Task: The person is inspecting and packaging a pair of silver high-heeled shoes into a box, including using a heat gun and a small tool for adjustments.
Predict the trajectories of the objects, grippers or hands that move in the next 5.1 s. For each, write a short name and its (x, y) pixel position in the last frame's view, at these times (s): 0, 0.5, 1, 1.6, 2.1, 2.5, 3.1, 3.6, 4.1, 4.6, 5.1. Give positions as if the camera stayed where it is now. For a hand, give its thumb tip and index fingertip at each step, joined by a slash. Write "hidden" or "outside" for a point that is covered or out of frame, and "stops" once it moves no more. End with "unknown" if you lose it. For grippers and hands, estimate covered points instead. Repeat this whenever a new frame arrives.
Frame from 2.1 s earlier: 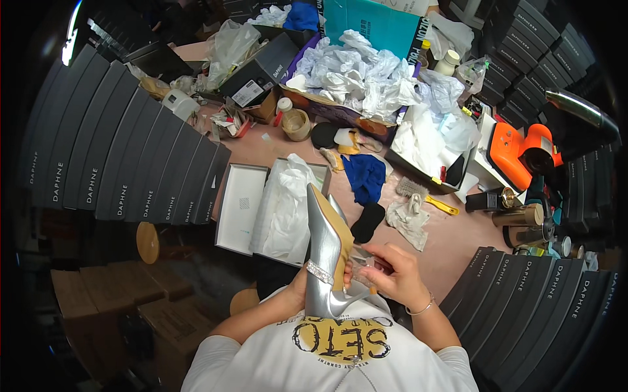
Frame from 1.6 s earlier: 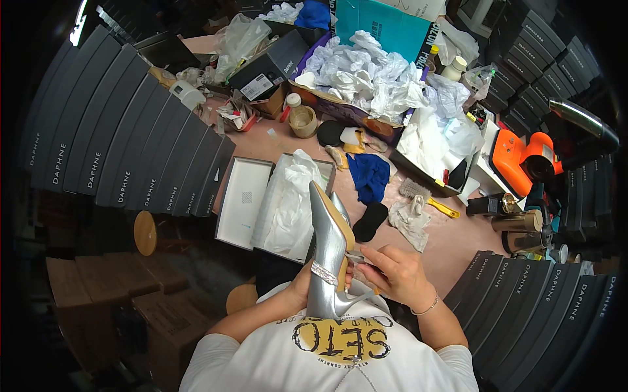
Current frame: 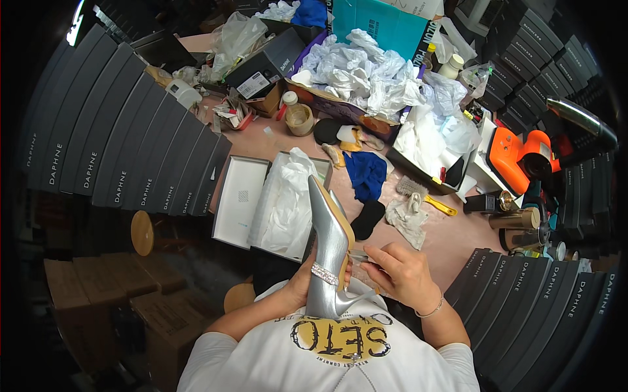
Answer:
small metal thread snips: (362, 258) (362, 258) (361, 258) (363, 259) (362, 260) (367, 259) (375, 256) (353, 251) stops
left hand: (323, 245)/(344, 242) (322, 247)/(337, 234) (322, 249)/(336, 234) (326, 249)/(337, 236) (333, 257)/(338, 236) (331, 258)/(335, 234) (331, 253)/(337, 235) (329, 249)/(332, 238) (328, 253)/(325, 234) (330, 251)/(326, 232) (324, 247)/(327, 231)

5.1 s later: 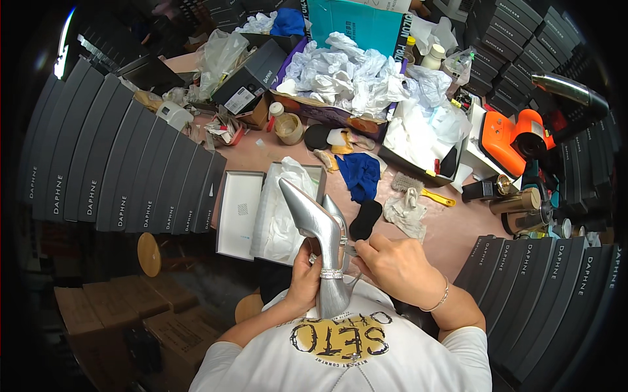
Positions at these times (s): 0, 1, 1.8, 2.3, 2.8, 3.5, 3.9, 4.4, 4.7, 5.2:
silver high-heeled shoe with rhinestone strap: (329, 248) (329, 249) (321, 250) (310, 248) (341, 265) (343, 234) (342, 237) stops
small metal thread snips: (350, 250) (347, 248) (361, 232) (358, 253) (358, 259) (358, 266) (356, 266) (355, 269) stops
left hand: (322, 251)/(324, 235) (325, 252)/(323, 237) (320, 256)/(329, 239) (308, 254)/(318, 221) (317, 254)/(342, 249) (327, 254)/(327, 214) (328, 262)/(325, 221) stops
right hand: (361, 260)/(370, 254) (355, 262)/(363, 254) (361, 244)/(363, 228) (350, 282)/(358, 237) (373, 260)/(365, 246) (357, 277)/(366, 260) (355, 278)/(365, 265) (357, 280)/(365, 267) stops

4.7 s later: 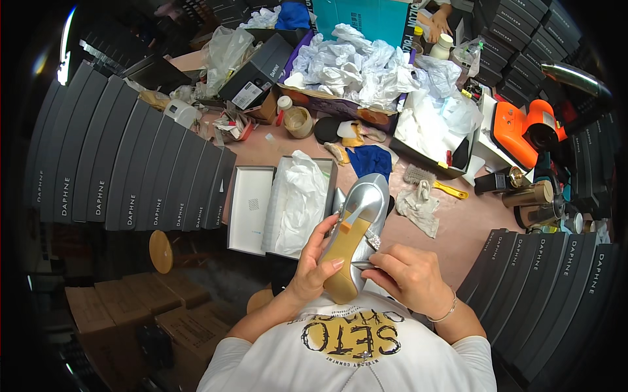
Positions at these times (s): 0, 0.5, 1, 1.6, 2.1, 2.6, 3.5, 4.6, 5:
silver high-heeled shoe with rhinestone strap: (353, 233) (353, 233) (351, 232) (353, 235) (338, 226) (354, 226) (357, 229) stops
small metal thread snips: (366, 265) (365, 268) (365, 265) (361, 268) (401, 243) (380, 246) (373, 259) (369, 267) (371, 265)
left hand: (339, 261)/(338, 217) (337, 260)/(337, 215) (337, 262)/(332, 216) (336, 264)/(333, 219) (310, 243)/(327, 205) (333, 244)/(338, 211) (334, 251)/(336, 229) (337, 257)/(343, 230) (336, 256)/(343, 229)
right hand: (369, 276)/(376, 263) (368, 279)/(375, 265) (368, 276)/(375, 263) (367, 278)/(374, 268) (374, 262)/(384, 229) (359, 252)/(363, 242) (354, 263)/(356, 250) stops

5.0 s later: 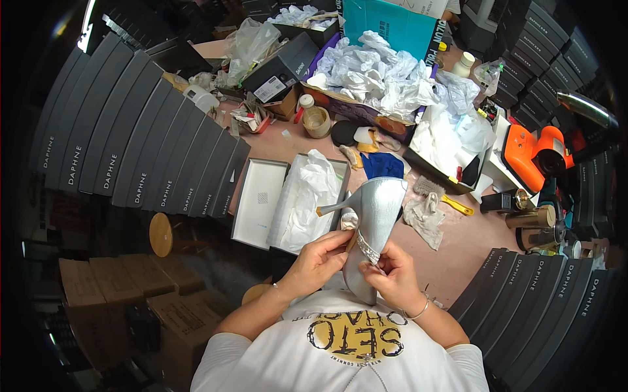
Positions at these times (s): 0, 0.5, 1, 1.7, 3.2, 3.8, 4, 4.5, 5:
silver high-heeled shoe with rhinestone strap: (370, 235) (369, 233) (371, 233) (371, 235) (337, 258) (280, 223) (269, 208) (275, 187) (287, 189)
small metal thread snips: (378, 269) (381, 262) (382, 261) (381, 264) hidden (383, 184) (387, 168) (373, 163) (368, 164)
left hand: (345, 257)/(353, 231) (343, 254)/(352, 231) (347, 256)/(354, 233) (346, 257)/(353, 234) (285, 211)/(318, 217) (272, 228)/(290, 216) (260, 208)/(287, 208) (270, 185)/(291, 192) (293, 179)/(313, 191)
right hand: (360, 268)/(364, 254) (363, 266)/(362, 245) (365, 267)/(364, 245) (364, 269)/(362, 244) (363, 283)/(355, 272) (380, 191)/(380, 182) (381, 174)/(385, 162) (368, 177)/(374, 161) (364, 209)/(370, 198)

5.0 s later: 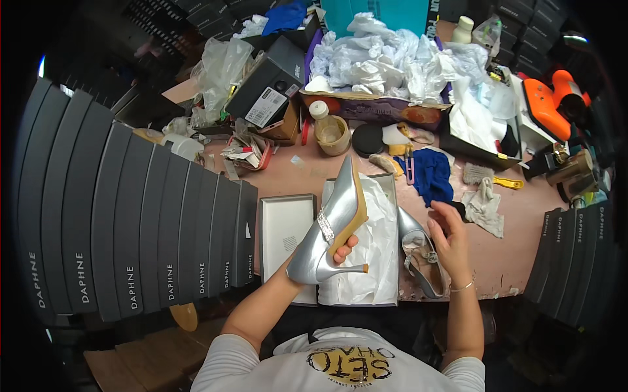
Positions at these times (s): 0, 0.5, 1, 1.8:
silver high-heeled shoe with rhinestone strap: (329, 227) (308, 279) (323, 324) (332, 303)
left hand: (334, 214)/(362, 220) (295, 274)/(334, 275) (256, 308)/(278, 273) (284, 285)/(310, 279)
right hand: (431, 222)/(433, 206) (362, 340)/(362, 329) (383, 344)/(379, 319) (391, 306)/(358, 307)

